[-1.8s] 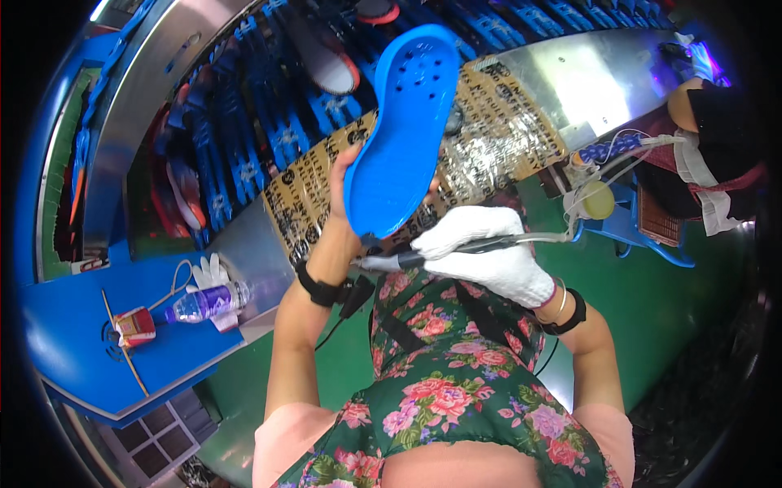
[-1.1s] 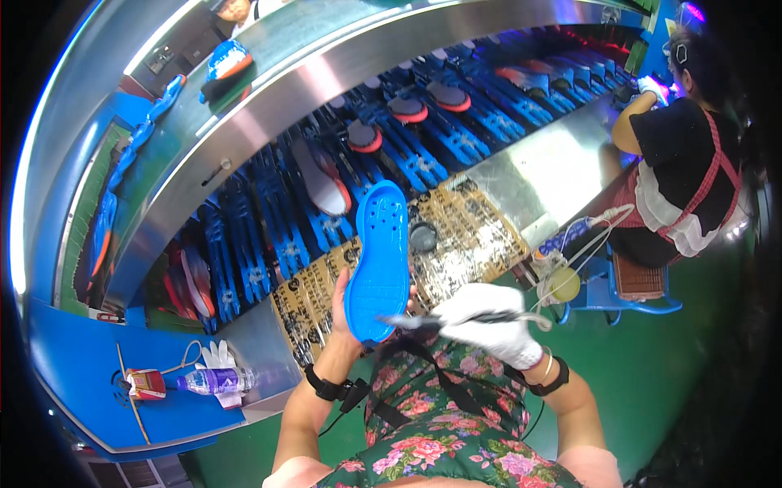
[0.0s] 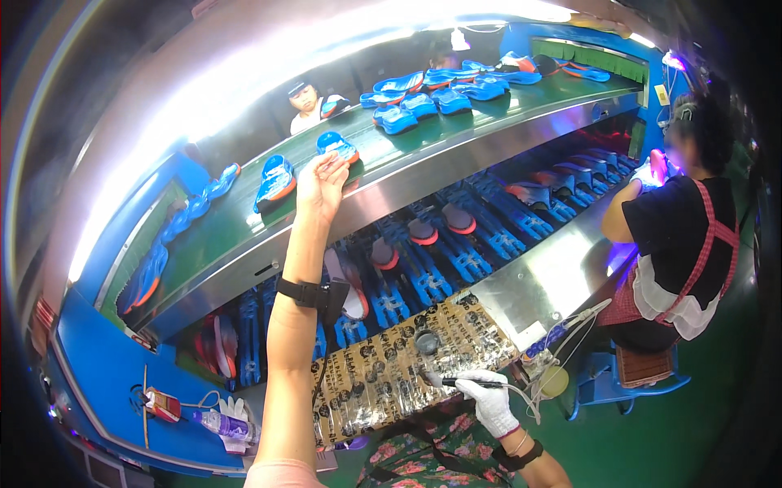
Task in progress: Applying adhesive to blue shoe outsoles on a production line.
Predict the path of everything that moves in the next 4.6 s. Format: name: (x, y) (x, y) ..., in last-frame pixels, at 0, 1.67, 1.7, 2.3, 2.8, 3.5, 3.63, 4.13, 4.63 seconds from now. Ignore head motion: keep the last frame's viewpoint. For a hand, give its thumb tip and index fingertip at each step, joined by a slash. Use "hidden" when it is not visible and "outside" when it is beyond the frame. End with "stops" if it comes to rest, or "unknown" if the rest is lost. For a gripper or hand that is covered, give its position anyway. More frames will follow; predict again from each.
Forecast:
blue outsole with orange rim: (337, 149) (284, 240) stops
blue outsole with orange rim: hidden (385, 358) (388, 365) (405, 381) (398, 383) (393, 374) (392, 374) (381, 370) (369, 353)
black glue brush with hose: (462, 382) (469, 355) (467, 357) (419, 362) (403, 377) (408, 388) (407, 380) (401, 401) (412, 398)
left hand: (324, 154)/(336, 153) (381, 371)/(399, 343) (387, 383)/(406, 355) (360, 373)/(410, 359) (365, 372)/(402, 355) (357, 368)/(397, 357) (353, 364)/(391, 351) (345, 366)/(402, 372) (357, 350)/(407, 367)
right hand: (461, 383)/(460, 376) (474, 362)/(473, 350) (471, 361)/(470, 349) (421, 369)/(422, 357) (403, 385)/(399, 374) (405, 398)/(404, 390) (408, 393)/(403, 383) (404, 407)/(402, 397) (408, 406)/(409, 400)

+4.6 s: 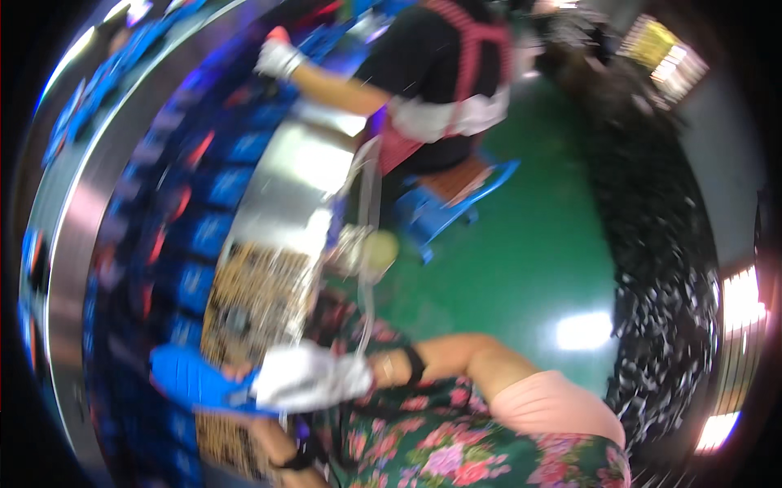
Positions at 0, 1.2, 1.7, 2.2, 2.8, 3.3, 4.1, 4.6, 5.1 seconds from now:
blue outsole with orange rim: (208, 382) (208, 362) (238, 359) (220, 363) (267, 421) (258, 397) (241, 395) (211, 390) (205, 397)
black glue brush with hose: (269, 393) (272, 392) (292, 417) (280, 371) (266, 382) (228, 391) (241, 399) (252, 414) (263, 412)
left hand: (199, 388)/(245, 359) (176, 380)/(213, 337) (190, 358)/(243, 333) (193, 373)/(215, 343) (247, 447)/(260, 406) (244, 424)/(259, 374) (232, 417)/(240, 369) (207, 420)/(211, 365) (197, 417)/(203, 366)
right hand: (276, 402)/(268, 397) (282, 397)/(270, 395) (305, 420)/(290, 424) (283, 371)/(274, 366) (268, 376)/(258, 371) (242, 397)/(226, 391) (254, 405)/(241, 399) (265, 417)/(253, 416) (276, 420)/(263, 419)

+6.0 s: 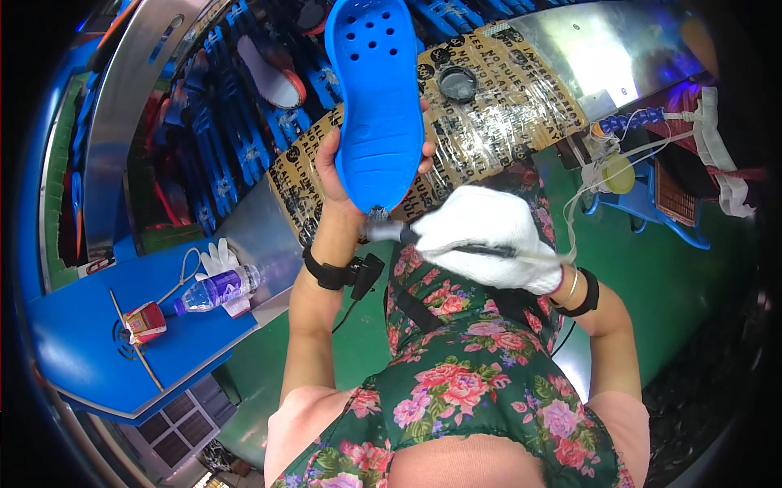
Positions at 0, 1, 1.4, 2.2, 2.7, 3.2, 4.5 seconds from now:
blue outsole with orange rim: (379, 104) (410, 101) (417, 121) (388, 109) hidden hidden hidden
black glue brush with hose: (430, 239) (439, 202) (473, 138) (463, 230) (532, 163) (506, 169) (509, 170)
left hand: (322, 128)/(410, 91) (348, 108)/(435, 98) (366, 122)/(436, 117) (341, 124)/(410, 101) unknown
right hand: (435, 248)/(431, 241) (444, 227)/(447, 213) (482, 151)/(479, 131) (469, 231)/(461, 215) (537, 165)/(534, 152) (511, 167)/(507, 155) (517, 168)/(510, 155)

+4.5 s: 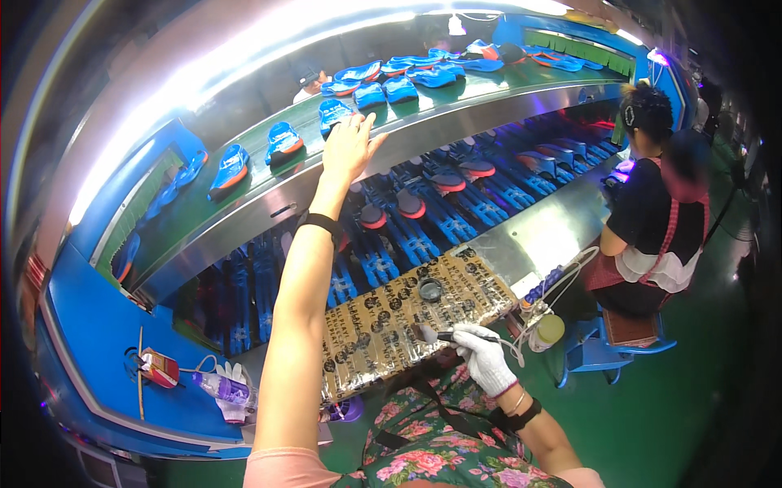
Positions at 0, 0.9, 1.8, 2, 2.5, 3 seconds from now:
black glue brush with hose: (455, 337) (466, 274) (502, 240) (509, 251) (507, 261) (502, 278)
left hand: (380, 136)/(369, 113) (371, 171)/(362, 139) (361, 175)/(356, 146) (360, 176)/(351, 149) (359, 176)/(351, 148) (374, 164)/(363, 145)
right hand: (459, 335)/(455, 328) (471, 273)/(466, 267) (501, 238)/(494, 235) (506, 249)/(500, 246) (508, 259)/(501, 256) (500, 275)/(495, 273)

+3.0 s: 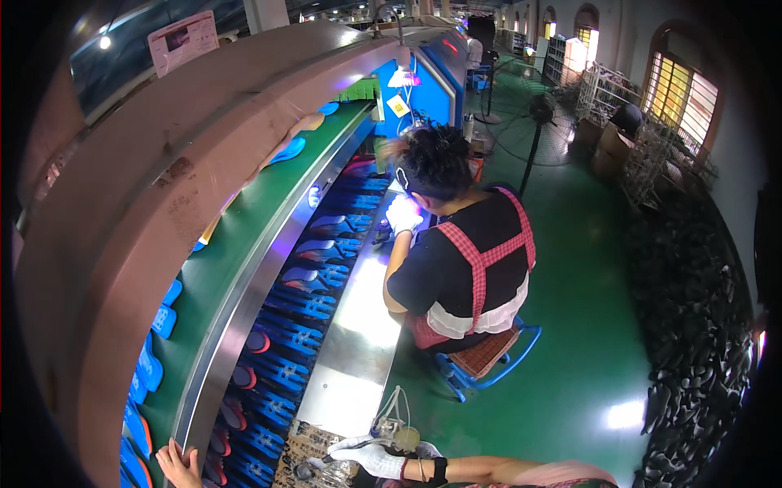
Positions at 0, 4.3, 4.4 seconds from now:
left hand: (192, 448)/(172, 439) (187, 430)/(171, 426) (186, 431)/(170, 427)

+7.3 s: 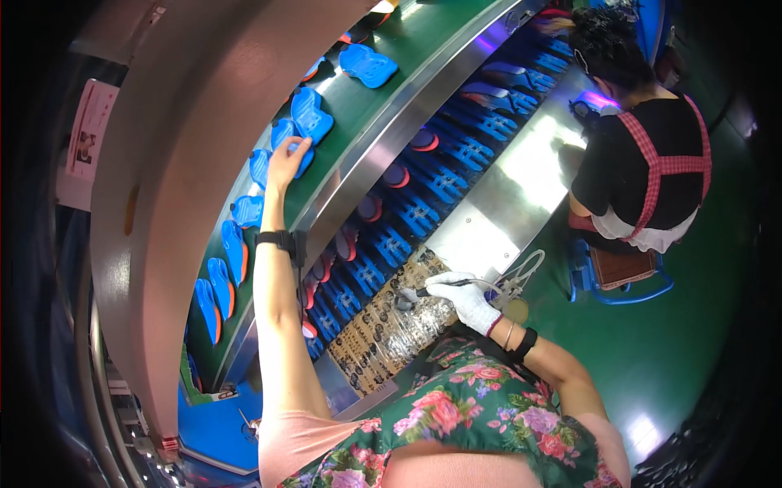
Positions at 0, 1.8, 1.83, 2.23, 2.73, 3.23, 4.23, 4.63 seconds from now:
black glue brush with hose: (430, 290) (432, 291) (433, 289) (441, 279) (436, 282) (436, 277) (434, 275) (438, 270)
plain blue outsole: (367, 65) (367, 65) (367, 65) (367, 65) (367, 65) (367, 65) (367, 65) (387, 47)
blue outsole with dark patch: (291, 144) (338, 112) (339, 109) (327, 121) (326, 133) (310, 128) (332, 119) (332, 119)
left hand: (309, 142)/(304, 145) (358, 137)/(346, 122) (360, 134)/(346, 120) (329, 146)/(314, 131) (315, 145)/(311, 146) (328, 119)/(305, 114) (396, 94)/(381, 60) (404, 84)/(394, 72)
right hand: (432, 290)/(428, 284) (431, 291)/(428, 286) (433, 289)/(430, 285) (441, 279)/(438, 274) (435, 282)/(431, 277) (435, 278)/(431, 273) (432, 276)/(429, 271) (437, 269)/(432, 267)

